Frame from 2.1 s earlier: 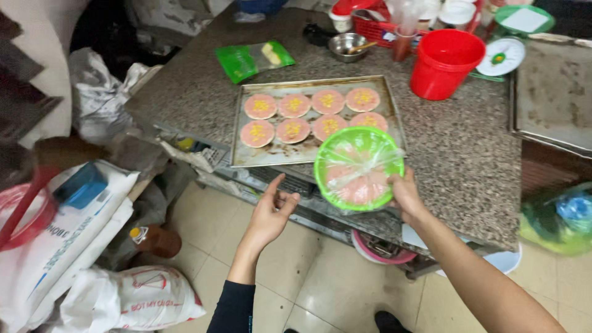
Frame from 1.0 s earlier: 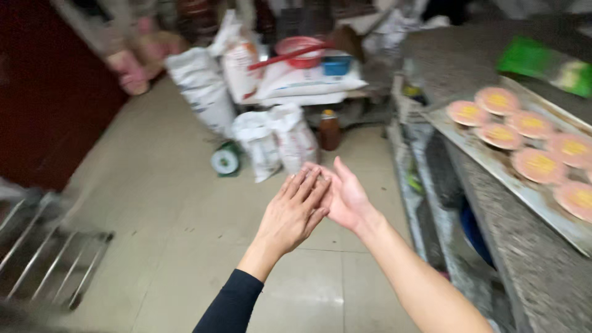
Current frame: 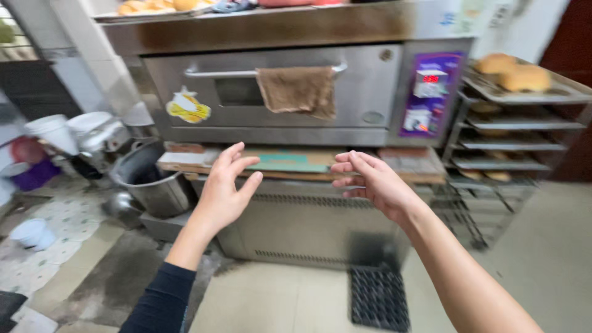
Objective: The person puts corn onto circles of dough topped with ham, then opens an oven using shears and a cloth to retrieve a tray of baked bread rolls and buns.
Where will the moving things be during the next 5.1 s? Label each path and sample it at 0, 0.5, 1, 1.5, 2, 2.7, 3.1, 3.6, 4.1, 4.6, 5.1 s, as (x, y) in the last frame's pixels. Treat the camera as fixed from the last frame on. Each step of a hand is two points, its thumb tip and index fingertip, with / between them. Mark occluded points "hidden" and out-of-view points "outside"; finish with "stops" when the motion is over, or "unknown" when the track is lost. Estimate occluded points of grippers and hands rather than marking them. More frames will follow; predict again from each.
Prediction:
black and red pliers: hidden hidden outside outside outside (304, 77) (315, 93) (268, 97) (269, 103) (256, 108) (237, 107)
blue pot holder: (233, 5) (233, 5) (233, 5) (243, 10) outside (238, 107) (244, 83) (237, 138) (242, 176) (188, 185) (133, 110)
steel oven door: (273, 93) (273, 93) (273, 93) (273, 93) (273, 93) (273, 93) (267, 100) (265, 116) (268, 140) (281, 140) (281, 140)
left hand: (259, 178)/(255, 162) (201, 63)/(197, 54) (174, 2)/(175, 2) (234, 8)/(229, 5) outside (223, 98)/(226, 94) (228, 82)/(234, 76) (220, 131)/(227, 123) (229, 164)/(235, 158) (177, 179)/(181, 175) (123, 102)/(126, 99)
right hand: (352, 154)/(337, 161) (249, 20)/(251, 26) (226, 5)/(239, 5) outside (258, 6)/(265, 17) (307, 71)/(306, 91) (316, 89)/(315, 111) (271, 90)/(272, 109) (271, 95)/(274, 113) (255, 99)/(259, 109) (236, 101)/(238, 106)

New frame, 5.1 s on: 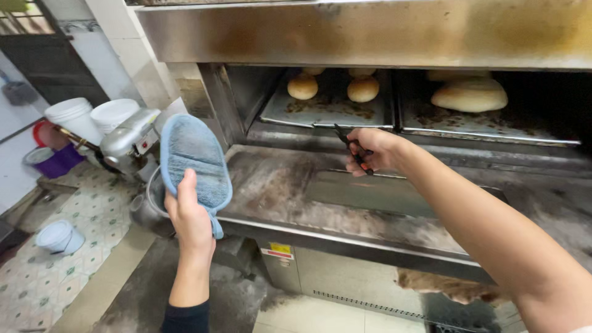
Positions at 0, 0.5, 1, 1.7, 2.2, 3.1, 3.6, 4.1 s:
black and red pliers: (352, 149) (341, 140) (343, 174) (370, 327) (475, 216) (443, 251) outside outside
blue pot holder: (195, 168) (197, 154) (193, 196) (298, 295) (347, 276) outside outside (173, 223)
baking tray with four round buns: (330, 102) (324, 100) (313, 116) (314, 205) (316, 191) (261, 244) (330, 302) (395, 283)
left hand: (186, 175)/(188, 159) (186, 162)/(196, 152) (184, 210)/(184, 194) (287, 308)/(283, 284) (356, 284)/(335, 269) outside outside (166, 223)/(171, 222)
right hand: (350, 138)/(357, 150) (338, 136)/(344, 143) (336, 165)/(347, 179) (357, 309)/outside (458, 198)/(484, 222) (423, 236)/(453, 260) outside outside

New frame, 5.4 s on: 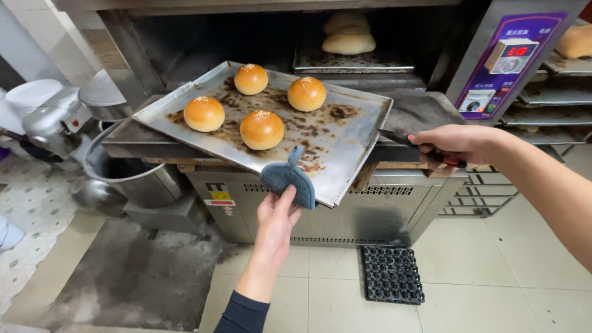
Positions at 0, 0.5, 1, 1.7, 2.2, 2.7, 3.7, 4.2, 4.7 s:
black and red pliers: (421, 147) (425, 192) (278, 240) (221, 126) (239, 81) (244, 75) (365, 79) (371, 81) (396, 129)
blue pot holder: (289, 181) (245, 198) (90, 187) (52, 119) (144, 65) (160, 56) (270, 57) (284, 80) (291, 151)
baking tray with four round buns: (268, 122) (281, 139) (202, 137) (205, 76) (229, 49) (234, 47) (244, 47) stops
baking tray with two oval bread rolls: (352, 50) (352, 50) (352, 50) (352, 50) (352, 50) (352, 50) (352, 51) (354, 55) (359, 75)
left hand: (291, 189)/(295, 180) (244, 204)/(252, 201) (87, 189)/(90, 188) (55, 126)/(55, 129) (143, 70)/(140, 62) (156, 61)/(159, 53) (266, 61)/(269, 51) (277, 82)/(279, 76) (278, 152)/(286, 146)
right hand: (410, 139)/(433, 152) (413, 179)/(435, 207) (276, 232)/(286, 258) (219, 114)/(225, 124) (238, 75)/(243, 82) (244, 68)/(248, 76) (363, 70)/(368, 77) (366, 78)/(374, 84) (392, 118)/(404, 133)

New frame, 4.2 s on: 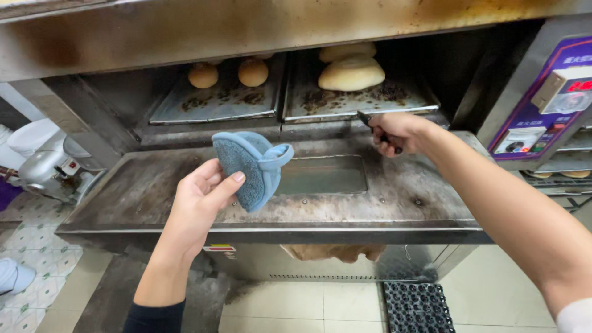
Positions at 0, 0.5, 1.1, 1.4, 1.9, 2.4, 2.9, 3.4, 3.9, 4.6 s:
black and red pliers: (376, 129) (412, 240) outside outside (553, 249) (502, 246) outside outside (577, 229) outside
blue pot holder: (250, 168) (264, 270) (329, 328) (391, 315) outside (214, 326) (46, 320) (310, 317) (364, 263) outside
baking tray with two oval bread rolls: (355, 88) (358, 137) (340, 229) (341, 198) (335, 221) (319, 217) (310, 231) (310, 246) (308, 210) (345, 264)
left hand: (239, 176)/(245, 160) (244, 277)/(258, 260) outside/(326, 324) outside/(386, 307) outside/(328, 326) outside/(225, 325) (56, 326)/(53, 319) (306, 332)/(305, 310) (381, 270)/(355, 263) outside/(361, 332)
right hand: (369, 124)/(380, 133) (406, 222)/(425, 249) outside outside (530, 224)/(558, 254) (487, 238)/(517, 259) outside outside (567, 214)/(585, 238) (586, 273)/outside

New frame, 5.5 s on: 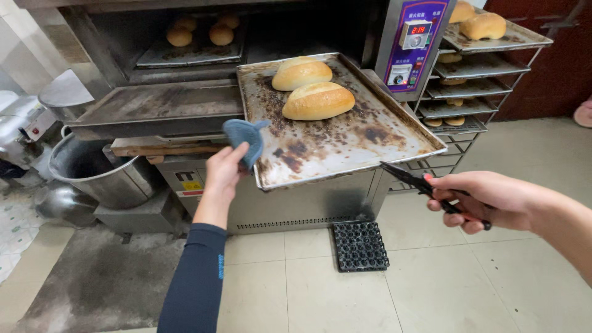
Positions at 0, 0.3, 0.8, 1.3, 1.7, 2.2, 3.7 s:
black and red pliers: (431, 191) (376, 164) (325, 94) (315, 57) (316, 52) (242, 42) outside
blue pot holder: (244, 142) (199, 133) (196, 86) (229, 40) (226, 39) (104, 105) (184, 32)
steel oven door: (231, 104) (231, 104) (231, 104) (231, 104) (231, 104) (231, 104) (228, 46)
baking tray with two oval bread rolls: (328, 116) (304, 97) (284, 57) (285, 31) (286, 27) (270, 13) hidden
left hand: (245, 144)/(250, 146) (198, 138)/(199, 131) (195, 89)/(191, 77) (227, 43)/(224, 35) (224, 40)/(223, 37) (105, 112)/(91, 102) (167, 38)/(175, 23)
right hand: (425, 177)/(436, 206) (375, 149)/(386, 167) (325, 85)/(333, 91) (315, 52)/(321, 53) (316, 46)/(321, 49) (248, 48)/(253, 59) (236, 5)/(251, 19)

